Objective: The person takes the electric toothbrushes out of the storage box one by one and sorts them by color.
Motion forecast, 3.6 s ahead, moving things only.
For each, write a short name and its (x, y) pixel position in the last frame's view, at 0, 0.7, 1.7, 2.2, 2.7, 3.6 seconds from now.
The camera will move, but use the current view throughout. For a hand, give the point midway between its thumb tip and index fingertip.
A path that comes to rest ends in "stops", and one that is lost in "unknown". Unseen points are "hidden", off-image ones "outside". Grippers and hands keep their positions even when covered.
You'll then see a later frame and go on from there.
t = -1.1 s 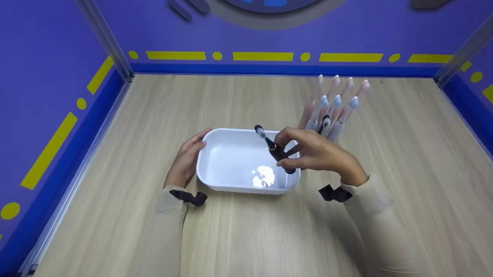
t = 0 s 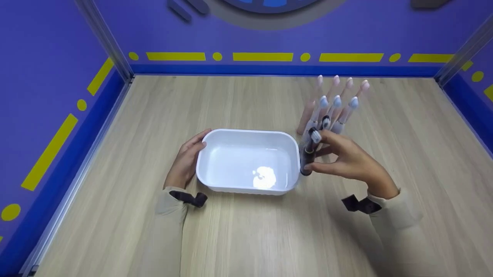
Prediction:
black electric toothbrush: (310, 155) (325, 154) (329, 148) (326, 147) stops
right hand: (310, 160) (323, 156) (330, 153) (327, 152) stops

